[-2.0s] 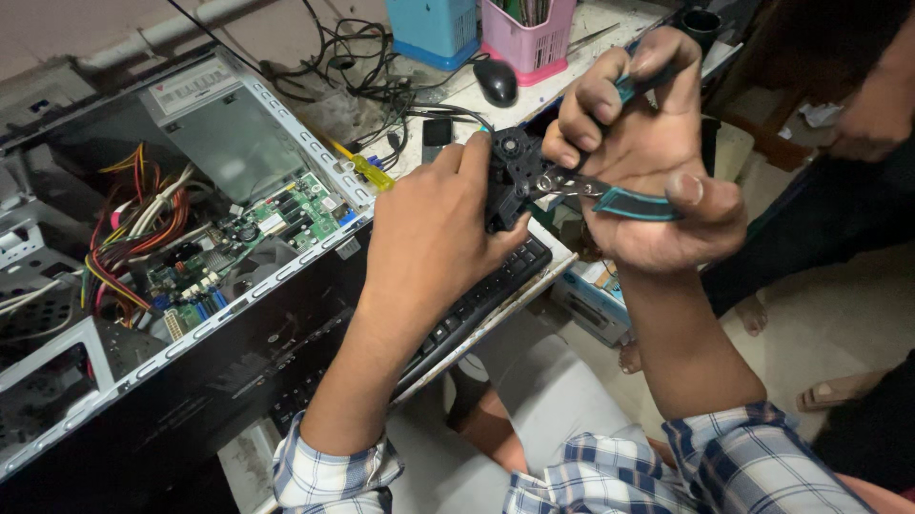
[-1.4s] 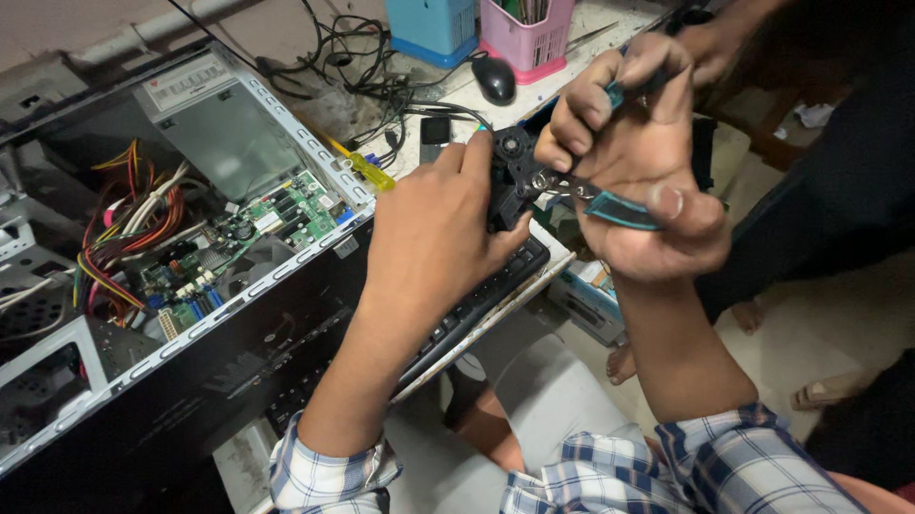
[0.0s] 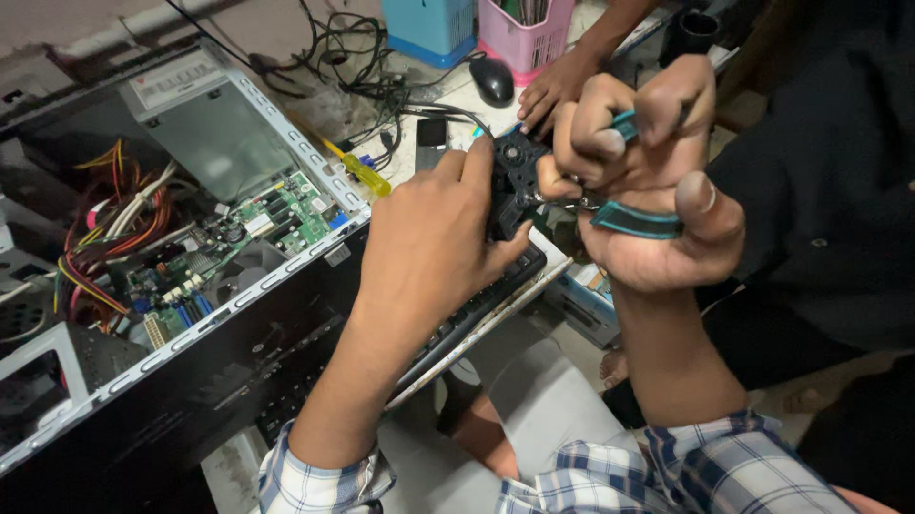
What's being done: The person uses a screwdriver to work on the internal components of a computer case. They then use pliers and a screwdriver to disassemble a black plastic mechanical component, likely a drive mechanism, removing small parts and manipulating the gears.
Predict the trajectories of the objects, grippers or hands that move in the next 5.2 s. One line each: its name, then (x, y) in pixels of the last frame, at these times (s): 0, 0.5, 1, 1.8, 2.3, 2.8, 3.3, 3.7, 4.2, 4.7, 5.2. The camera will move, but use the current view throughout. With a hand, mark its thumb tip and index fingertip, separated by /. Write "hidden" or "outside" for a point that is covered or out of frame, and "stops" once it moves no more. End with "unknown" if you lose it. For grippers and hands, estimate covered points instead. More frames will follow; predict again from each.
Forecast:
teal-handled pliers: (598, 207) (596, 208) (583, 200) (619, 212) (617, 212) (608, 206) (597, 194) (614, 201) (660, 194) (604, 191) (600, 192)
left hand: (527, 232)/(477, 138) (527, 234)/(473, 155) (524, 233)/(474, 156) (537, 238)/(488, 140) (535, 239)/(487, 135) (531, 237)/(483, 133) (528, 235)/(480, 138) (535, 234)/(485, 130) (516, 226)/(466, 135) stops
right hand: (696, 194)/(662, 137) (667, 226)/(647, 125) (667, 196)/(640, 122) (714, 213)/(658, 157) (714, 213)/(661, 151) (694, 221)/(651, 124) (689, 188)/(645, 124) (702, 190)/(652, 126) (839, 198)/(762, 92) (716, 190)/(653, 79) (706, 184)/(649, 69)

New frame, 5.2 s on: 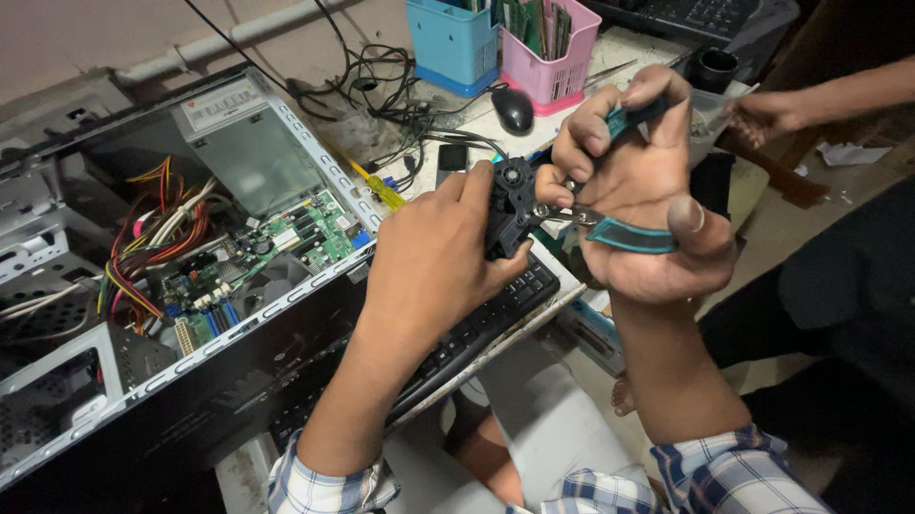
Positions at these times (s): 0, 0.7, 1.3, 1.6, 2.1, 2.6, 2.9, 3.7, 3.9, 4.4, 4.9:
black plastic cartridge mechanism: (512, 204) (511, 201) (511, 198) (511, 194) (513, 198) (512, 200) (524, 201) (516, 204) (517, 206) (493, 195) (495, 201)
teal-handled pliers: (595, 223) (569, 225) (548, 205) (527, 197) (517, 201) (539, 206) (656, 208) (588, 217) (601, 215) (590, 234) (555, 234)
left hand: (525, 253)/(481, 165) (527, 249)/(480, 160) (522, 246)/(477, 168) (521, 245)/(479, 161) (524, 247)/(480, 168) (521, 252)/(479, 162) (524, 253)/(481, 163) (525, 257)/(481, 163) (528, 257)/(483, 168) (507, 239)/(459, 173) (506, 242)/(463, 170)
right hand: (688, 220)/(642, 114) (685, 198)/(637, 151) (673, 210)/(633, 140) (649, 209)/(627, 143) (648, 208)/(628, 146) (688, 194)/(635, 145) (826, 210)/(749, 133) (725, 209)/(665, 142) (745, 215)/(681, 147) (644, 231)/(628, 203) (534, 254)/(579, 215)

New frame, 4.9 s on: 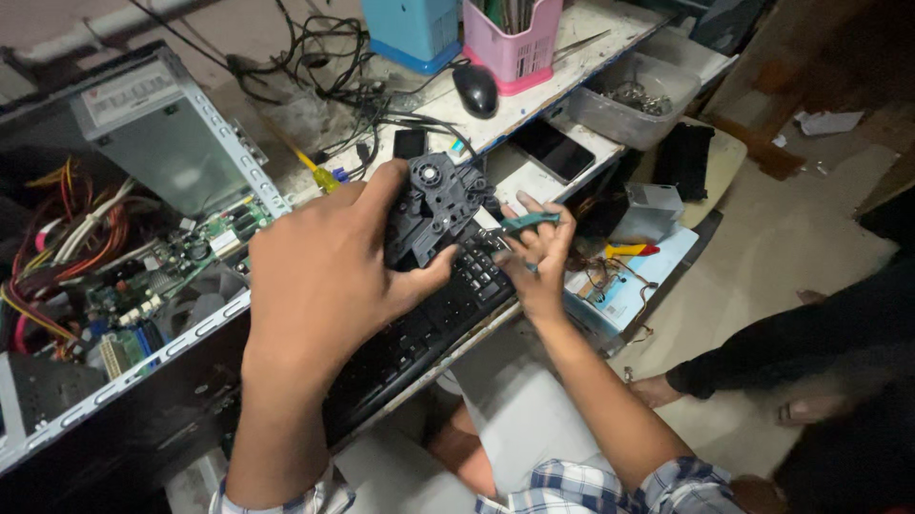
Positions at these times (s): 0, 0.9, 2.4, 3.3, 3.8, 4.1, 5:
black plastic cartridge mechanism: (436, 208) (443, 220) (459, 267) (443, 248) (444, 231) (439, 211) (431, 210)
teal-handled pliers: (518, 231) hidden (612, 74) (612, 74) (612, 74) hidden hidden
black metal tweezers: (410, 123) (410, 123) (410, 123) (410, 123) (445, 56) (518, 55) (476, 210)
left hand: (452, 255)/(395, 174) (444, 276)/(406, 193) (414, 328)/(448, 218) (438, 317)/(418, 212) (450, 298)/(389, 214) (459, 273)/(387, 194) (456, 276)/(393, 200)
right hand: (500, 252)/(548, 203) (595, 120)/(661, 13) (459, 112)/(453, 103) (456, 102)/(441, 97) (456, 86)/(455, 78) (522, 35)/(525, 27) (504, 204)/(481, 190)

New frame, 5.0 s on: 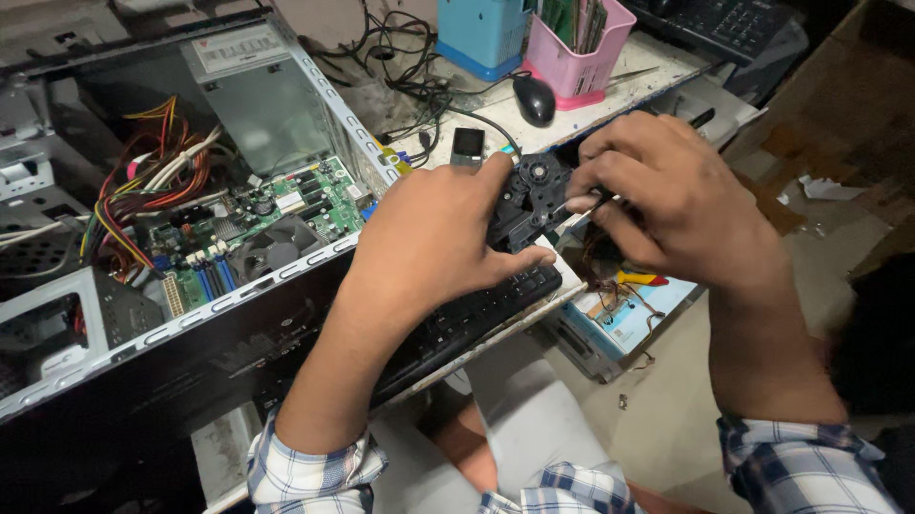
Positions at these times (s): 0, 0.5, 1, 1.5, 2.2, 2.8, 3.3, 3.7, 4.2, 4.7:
black plastic cartridge mechanism: (530, 200) (527, 204) (531, 206) (543, 223) (541, 226) (546, 221) stops
black metal tweezers: (589, 203) (561, 214) (573, 221) (577, 238) (576, 239) (586, 217) (584, 211) (595, 225) (592, 212) (602, 212)
left hand: (542, 260)/(497, 186) (536, 262)/(494, 184) (530, 263)/(489, 202) (546, 277)/(496, 207) (540, 278)/(555, 169) (541, 270)/(557, 162) stops
right hand: (598, 205)/(586, 190) (590, 222)/(574, 207) (575, 228)/(579, 210) (597, 242)/(599, 223) (592, 232)/(594, 216) (595, 225)/(598, 198) (607, 209)/(609, 188) (611, 194)/(620, 195) (604, 209)/(619, 182) (616, 180)/(652, 181)

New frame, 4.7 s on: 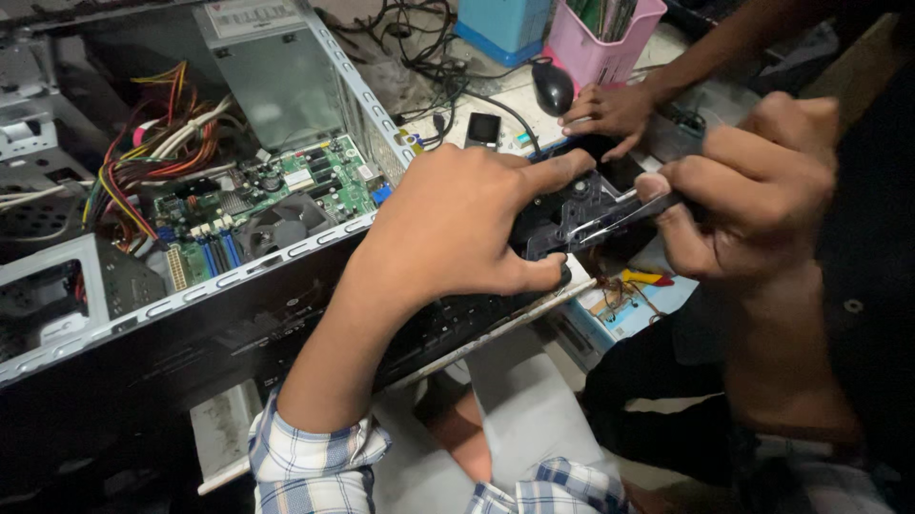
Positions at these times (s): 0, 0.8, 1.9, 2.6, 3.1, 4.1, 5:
black metal tweezers: (626, 214) (613, 226) (612, 217) (665, 238) (610, 236) (609, 240) (624, 249)
right hand: (641, 182)/(679, 185) (620, 185)/(636, 183) (624, 185)/(644, 183) (657, 221)/(656, 191) (626, 246)/(642, 223) (617, 239)/(642, 242) (621, 256)/(636, 241)

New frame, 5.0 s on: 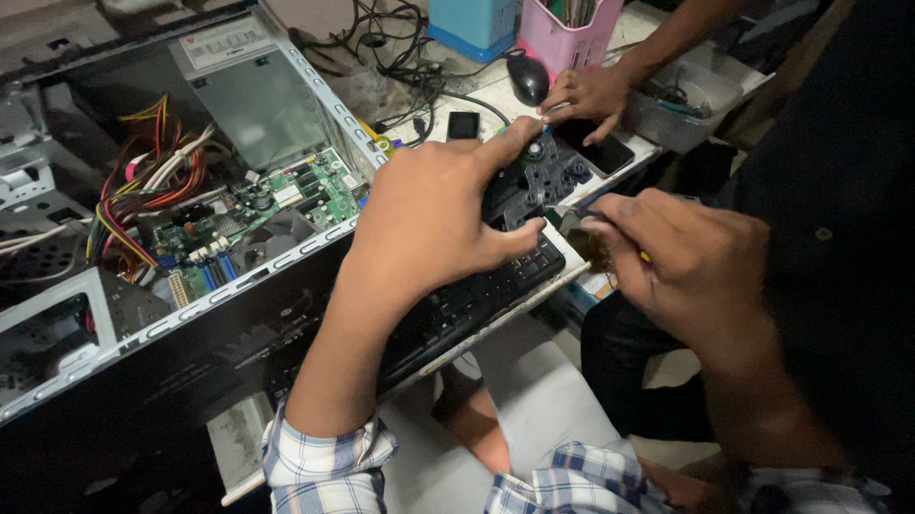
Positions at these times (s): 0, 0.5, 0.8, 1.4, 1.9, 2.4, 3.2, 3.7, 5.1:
black metal tweezers: (589, 214) (573, 196) (579, 180) (577, 190) (587, 207) (583, 198) (566, 199) (628, 194) (579, 184)
left hand: (533, 230)/(528, 118) (540, 217)/(513, 112) (537, 216)/(511, 110) (547, 211)/(492, 93) (562, 233)/(499, 113) (569, 227)/(505, 156) (575, 248)/(496, 179) (591, 248)/(526, 143) (544, 250)/(502, 72)
right hand: (588, 221)/(599, 205) (580, 221)/(594, 215) (583, 208)/(588, 179) (581, 208)/(572, 176) (581, 223)/(585, 194) (576, 213)/(587, 184) (579, 222)/(564, 172) (611, 205)/(617, 154) (588, 189)/(573, 160)

